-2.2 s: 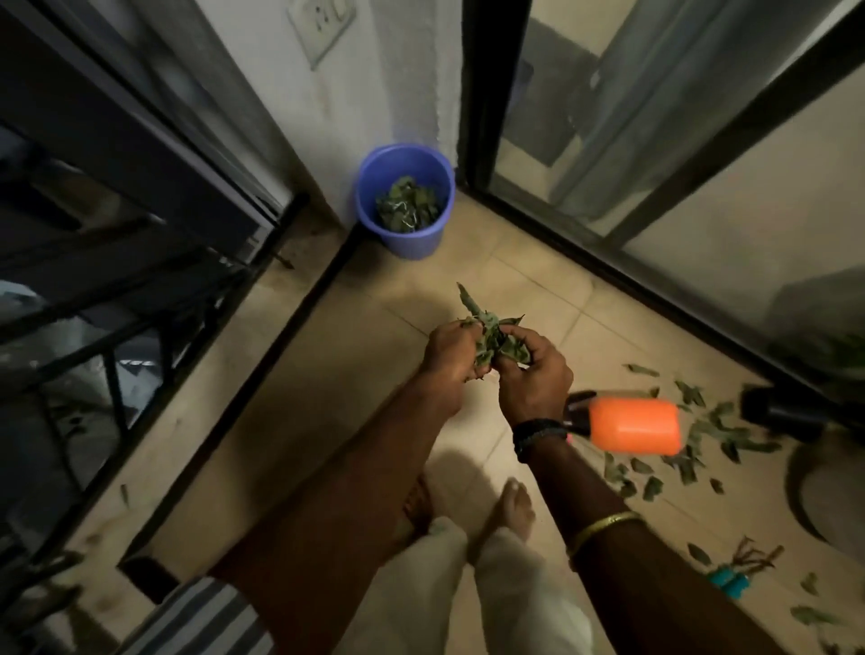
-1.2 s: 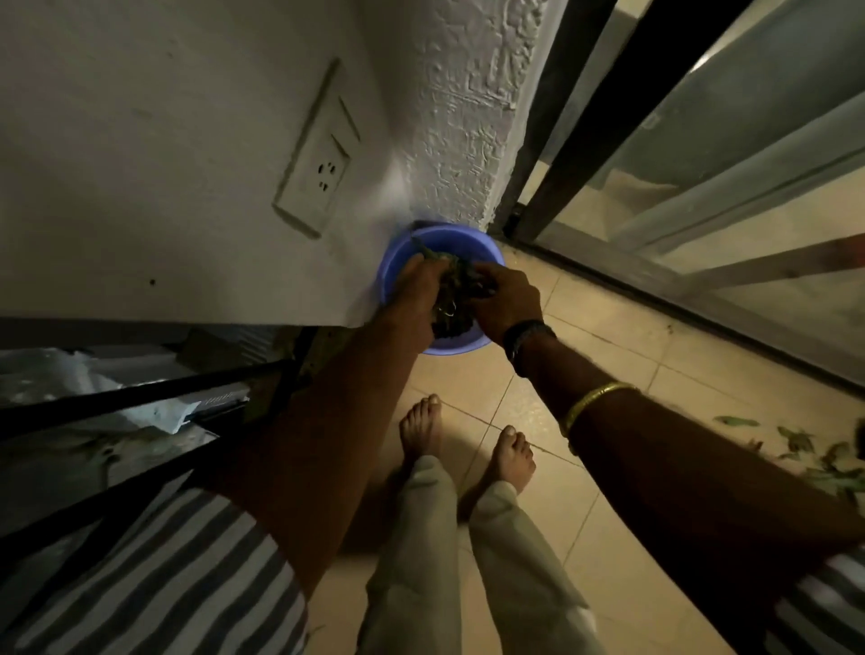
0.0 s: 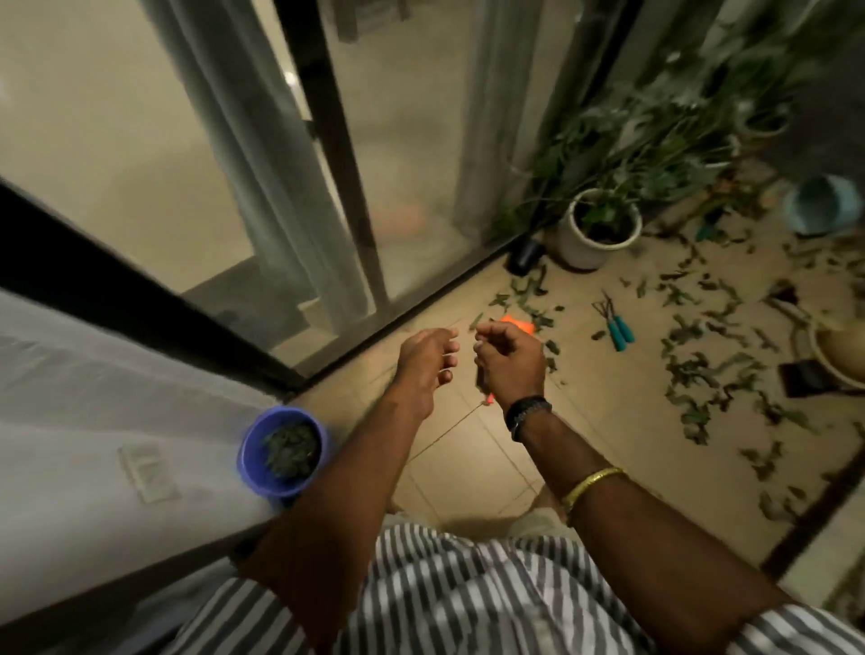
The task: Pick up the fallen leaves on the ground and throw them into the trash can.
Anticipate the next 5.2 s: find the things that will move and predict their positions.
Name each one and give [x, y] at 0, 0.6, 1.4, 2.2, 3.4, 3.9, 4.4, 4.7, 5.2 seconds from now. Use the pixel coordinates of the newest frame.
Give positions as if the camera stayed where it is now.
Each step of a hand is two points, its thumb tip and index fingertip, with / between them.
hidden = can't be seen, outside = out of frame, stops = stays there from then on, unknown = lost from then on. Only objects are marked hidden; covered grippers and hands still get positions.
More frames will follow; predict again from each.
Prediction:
bunch of green leaves: [532, 293] [532, 293] [532, 293] [532, 293] [532, 293] [545, 306] [538, 309] [542, 325] [564, 333]
left hand: [460, 337]/[463, 336] [702, 297]/[707, 299] [650, 266]/[655, 267] [581, 325]/[579, 327] [556, 309]/[558, 308] [552, 308]/[556, 308] [547, 316]/[549, 314] [546, 334]/[550, 332] [556, 340]/[558, 334]
right hand: [486, 348]/[482, 329] [731, 321]/[738, 302] [669, 290]/[665, 285] [588, 328]/[586, 329] [552, 282]/[551, 270] [555, 306]/[557, 301] [530, 296]/[523, 284] [544, 330]/[535, 306] [567, 323]/[564, 319]

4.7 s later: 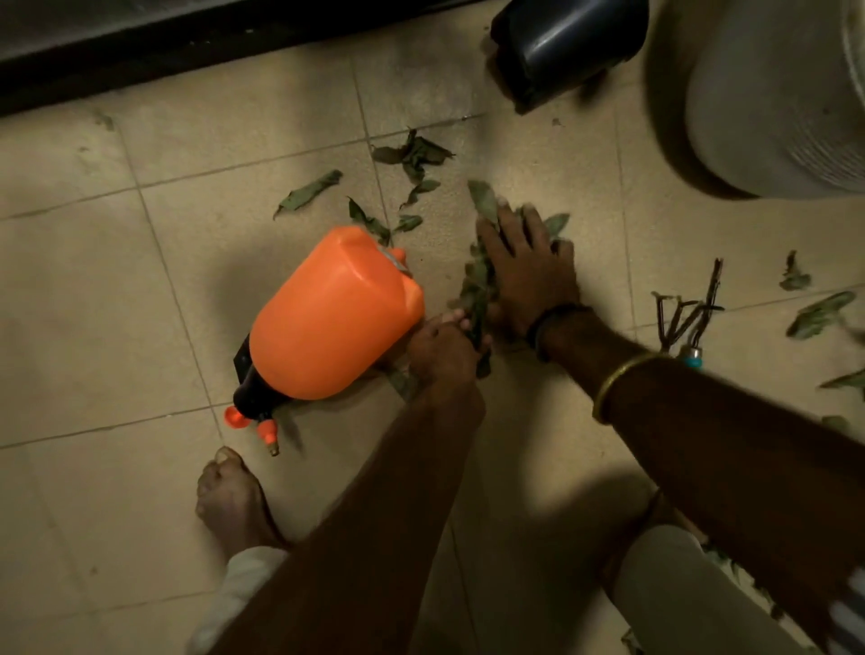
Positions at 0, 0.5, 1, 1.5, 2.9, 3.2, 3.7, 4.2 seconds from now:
bunch of green leaves: [484, 277] [512, 341] [61, 462] hidden hidden hidden hidden hidden
left hand: [455, 324]/[472, 322] [457, 369]/[468, 358] outside unknown
right hand: [471, 299]/[488, 219] [531, 323]/[535, 304] outside unknown

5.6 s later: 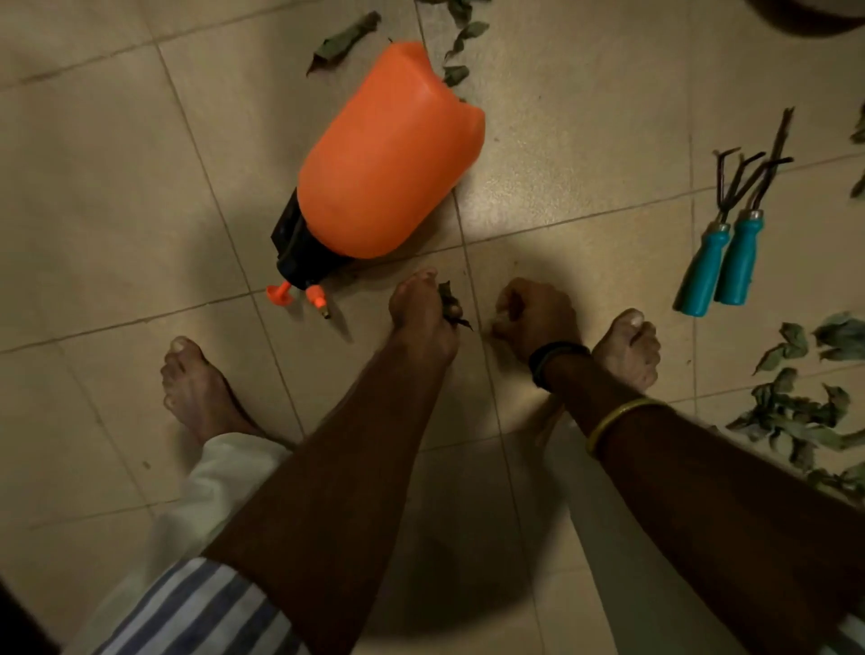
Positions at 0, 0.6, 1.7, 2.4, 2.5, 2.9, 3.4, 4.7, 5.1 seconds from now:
bunch of green leaves: [449, 305] [443, 288] [348, 134] [377, 118] [380, 108] [353, 85] [375, 104] [36, 90] outside
left hand: [436, 285]/[438, 275] [428, 214]/[466, 224] [321, 83]/[323, 62] [355, 61]/[367, 53] [347, 30]/[374, 41] [451, 147]/[425, 159] [351, 52]/[377, 69] outside outside
right hand: [495, 324]/[500, 311] [433, 239]/[437, 231] [428, 51]/[446, 36] [381, 63]/[391, 31] [366, 72]/[375, 43] outside [364, 50]/[354, 30] outside unknown

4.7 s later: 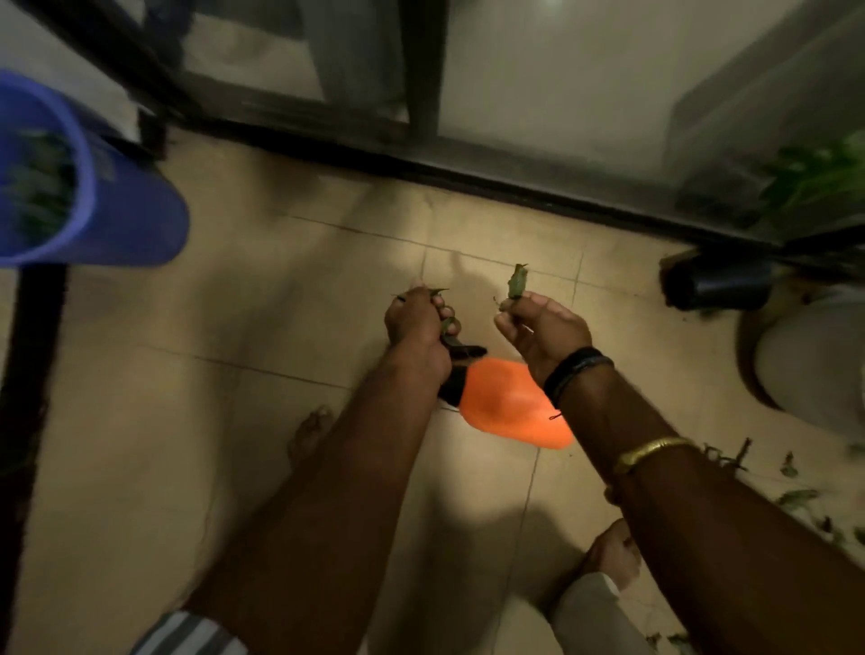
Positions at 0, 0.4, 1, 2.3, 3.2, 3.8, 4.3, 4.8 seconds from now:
bunch of green leaves: [443, 321] [122, 234] outside hidden hidden hidden hidden hidden
left hand: [419, 285]/[431, 292] [61, 198]/[54, 201] outside unknown
right hand: [500, 308]/[507, 297] [79, 218]/[86, 198] outside unknown

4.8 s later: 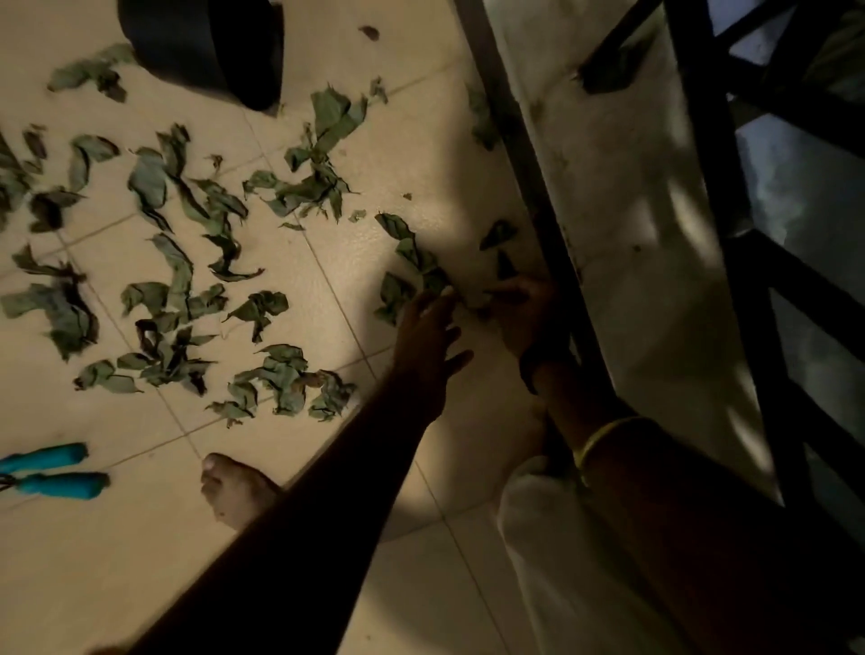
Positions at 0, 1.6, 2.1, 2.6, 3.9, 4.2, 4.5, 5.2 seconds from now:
bunch of green leaves: [422, 267] [423, 252] [418, 261] [381, 238] [346, 332] [343, 342] [346, 348] [336, 333]
left hand: [453, 290]/[450, 290] [411, 204]/[430, 208] [392, 207]/[408, 209] [345, 223]/[390, 238] [312, 310]/[331, 314] [310, 318]/[327, 319] [314, 323]/[331, 322] [298, 321]/[314, 320]
right hand: [488, 300]/[482, 292] [414, 227]/[420, 229] [465, 139]/[463, 126] [363, 264]/[363, 252] [362, 295]/[356, 271] [372, 312]/[403, 240] [395, 305]/[390, 309] [403, 295]/[401, 290]

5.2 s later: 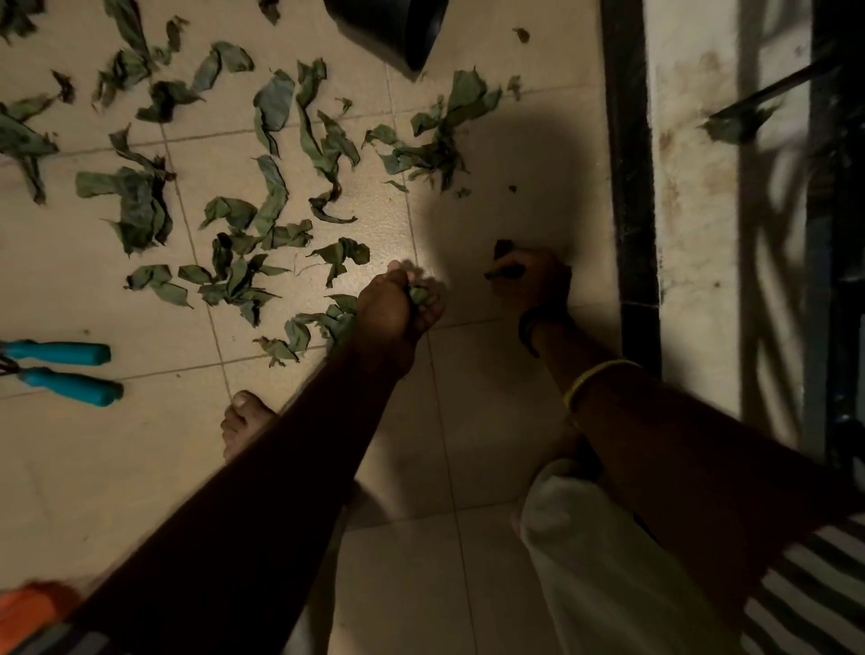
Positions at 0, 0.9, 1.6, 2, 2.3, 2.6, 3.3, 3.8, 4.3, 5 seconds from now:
bunch of green leaves: [420, 296] hidden hidden hidden hidden hidden outside hidden hidden hidden

